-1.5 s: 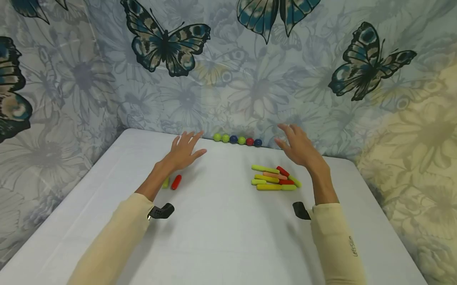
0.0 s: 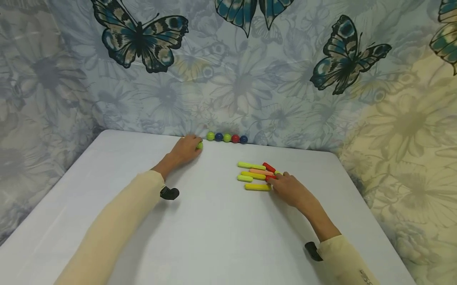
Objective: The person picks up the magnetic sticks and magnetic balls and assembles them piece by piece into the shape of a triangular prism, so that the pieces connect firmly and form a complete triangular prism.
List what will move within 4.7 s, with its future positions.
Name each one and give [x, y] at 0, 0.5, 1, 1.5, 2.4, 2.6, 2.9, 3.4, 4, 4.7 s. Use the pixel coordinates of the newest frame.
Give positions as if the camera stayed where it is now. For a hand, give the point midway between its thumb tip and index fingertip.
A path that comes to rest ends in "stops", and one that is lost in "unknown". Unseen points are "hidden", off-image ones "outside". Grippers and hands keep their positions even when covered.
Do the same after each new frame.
green magnetic ball: [200, 146] [204, 170] [201, 208] stops
short green magnetic stick: [268, 182] [264, 180] [229, 202] [216, 208] [218, 209] stops
left hand: [207, 146] [212, 173] [210, 213] [216, 214] stops
right hand: [278, 188] [266, 184] [236, 206] [222, 214] [227, 214] [226, 214] [226, 213] [227, 213] [228, 205] [248, 139]

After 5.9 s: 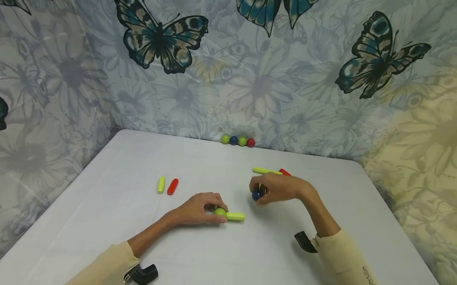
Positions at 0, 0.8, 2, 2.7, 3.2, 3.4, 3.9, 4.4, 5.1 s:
blue magnetic ball: [257, 195] [250, 221] stops
short green magnetic stick: [261, 184] [261, 184] [255, 186] [250, 207] stops
red magnetic ball: [251, 142] [251, 142] [251, 142] [251, 142] [251, 142] [251, 142] [251, 142] [252, 150] [245, 189]
right hand: [261, 199] [255, 221] [261, 189] [253, 201] [255, 196] [260, 179] [256, 142] [256, 152] [245, 198]

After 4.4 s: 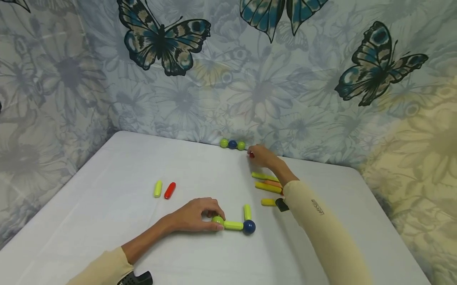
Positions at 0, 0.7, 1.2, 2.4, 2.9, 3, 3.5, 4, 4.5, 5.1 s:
red magnetic ball: [251, 154] [244, 195] [247, 197] [233, 197] stops
short red magnetic stick: [170, 190] [170, 190] [170, 190] hidden [220, 208] [222, 207] [220, 203] [222, 205] stops
right hand: [255, 157] [244, 203] [247, 201] [251, 233] [247, 232] [246, 232] [245, 232] [242, 228] stops

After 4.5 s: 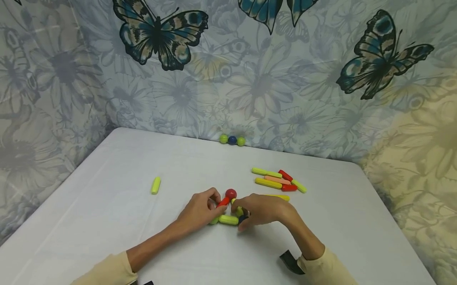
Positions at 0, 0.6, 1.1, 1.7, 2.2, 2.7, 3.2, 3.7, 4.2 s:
short red magnetic stick: [289, 188] [289, 188] [289, 190] [290, 193] [291, 193] [275, 181] [226, 200] [219, 207] [218, 208]
left hand: [229, 208] [229, 215] [230, 215] [229, 215] [230, 215] [227, 216] stops
right hand: [242, 224] [243, 223] [278, 189] [294, 195] [295, 198] [281, 188] [232, 205] [226, 209] [288, 177]

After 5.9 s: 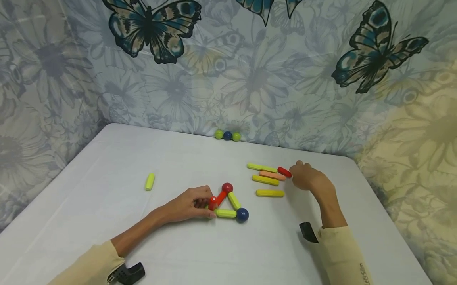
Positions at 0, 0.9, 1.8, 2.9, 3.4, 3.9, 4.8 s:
green magnetic ball: [236, 137] [236, 137] [236, 137] [237, 137] [241, 146] [245, 160] [249, 196]

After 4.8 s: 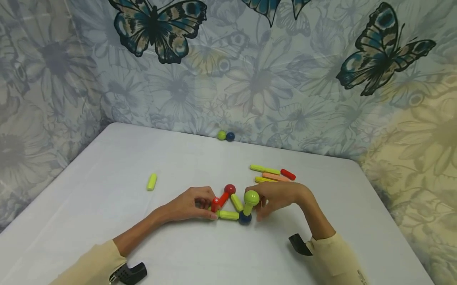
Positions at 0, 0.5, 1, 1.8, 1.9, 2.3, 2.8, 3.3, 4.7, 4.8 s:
green magnetic ball: [221, 135] [221, 135] [221, 135] [222, 136] [223, 136] [222, 150] [220, 178] [219, 195] stops
left hand: [222, 216] [221, 216] [222, 215] [229, 140] [229, 137] [224, 141] [232, 179] [230, 205] [227, 210] [227, 210]
right hand: [258, 214] [248, 220] [248, 219] [249, 220] [248, 220] [248, 220] [247, 219] [247, 219] [294, 178] [295, 181]

